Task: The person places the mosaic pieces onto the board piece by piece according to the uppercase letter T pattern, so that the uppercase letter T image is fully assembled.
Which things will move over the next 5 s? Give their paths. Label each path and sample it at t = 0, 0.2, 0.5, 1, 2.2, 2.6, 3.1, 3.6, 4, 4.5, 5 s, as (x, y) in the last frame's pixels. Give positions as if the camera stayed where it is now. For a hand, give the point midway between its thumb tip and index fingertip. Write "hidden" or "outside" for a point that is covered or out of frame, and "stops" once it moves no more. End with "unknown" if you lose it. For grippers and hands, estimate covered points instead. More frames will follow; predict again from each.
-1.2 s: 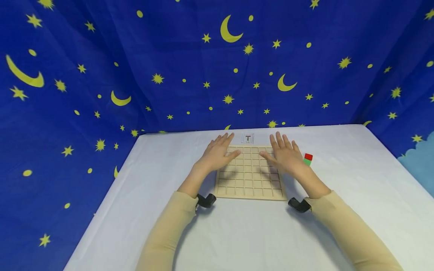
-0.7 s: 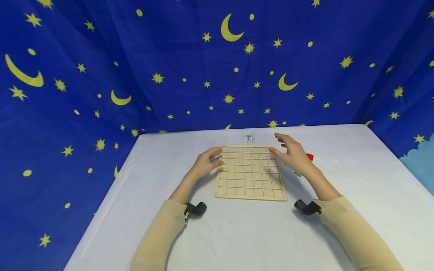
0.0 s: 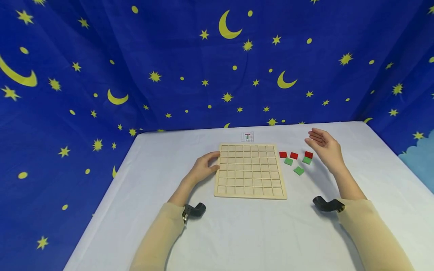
red square mosaic tile: (309, 154) (309, 154) (309, 154) (308, 154) (307, 141) (296, 137) (274, 134) (256, 135) (246, 138) (239, 144) (240, 150)
right hand: (307, 134) (315, 138) (316, 147) (313, 153) (310, 139) (299, 135) (277, 133) (257, 133) (247, 137) (240, 143) (240, 149)

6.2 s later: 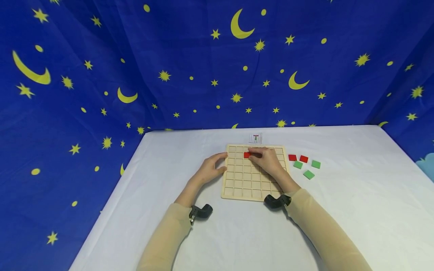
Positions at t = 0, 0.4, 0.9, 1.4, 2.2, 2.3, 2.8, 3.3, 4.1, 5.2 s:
red square mosaic tile: (304, 159) (304, 159) (304, 159) (304, 159) (304, 159) (304, 159) (304, 159) (303, 159) (304, 159) (311, 148)
right hand: (247, 153) (247, 151) (255, 140) (283, 135) (310, 147) (310, 149) (307, 155) (306, 157) (307, 158) (312, 147)

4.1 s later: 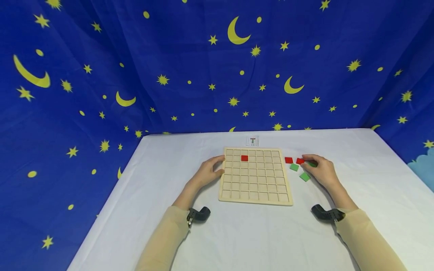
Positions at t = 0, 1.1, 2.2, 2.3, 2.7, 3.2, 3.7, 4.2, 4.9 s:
red square mosaic tile: (300, 161) (307, 151) (284, 144) (281, 144) (271, 144) (262, 146) (255, 149) (252, 152) (253, 157)
right hand: (302, 160) (308, 149) (285, 143) (282, 143) (272, 143) (262, 145) (256, 147) (253, 151) (253, 156)

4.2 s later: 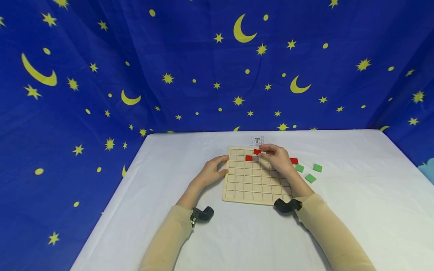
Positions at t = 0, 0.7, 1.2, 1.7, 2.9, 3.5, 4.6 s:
right hand: (258, 151) (257, 156) (257, 157) (257, 157) (265, 142) (290, 141) (297, 155)

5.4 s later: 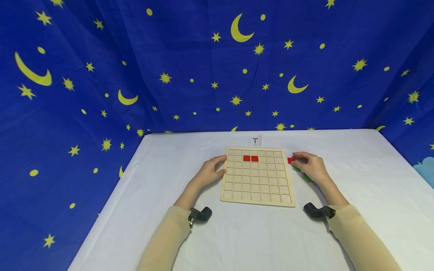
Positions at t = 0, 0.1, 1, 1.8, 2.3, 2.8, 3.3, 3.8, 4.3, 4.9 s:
red square mosaic tile: (292, 160) (292, 160) (292, 158) (302, 144) (299, 139) (288, 139) (276, 141) (270, 147) (266, 149) (264, 153)
right hand: (292, 158) (292, 158) (293, 156) (303, 142) (300, 138) (288, 138) (276, 141) (271, 145) (266, 147) (264, 152)

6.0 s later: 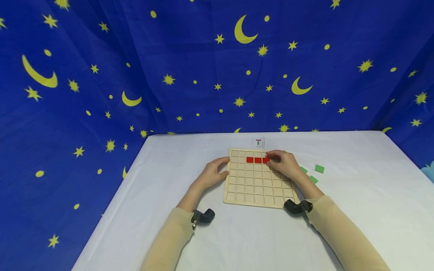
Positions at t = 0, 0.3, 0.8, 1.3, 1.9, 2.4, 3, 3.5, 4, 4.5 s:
right hand: (265, 158) (267, 151) (271, 143) (287, 139) (317, 142) (325, 151) (324, 161) (322, 165) (322, 167) (327, 159)

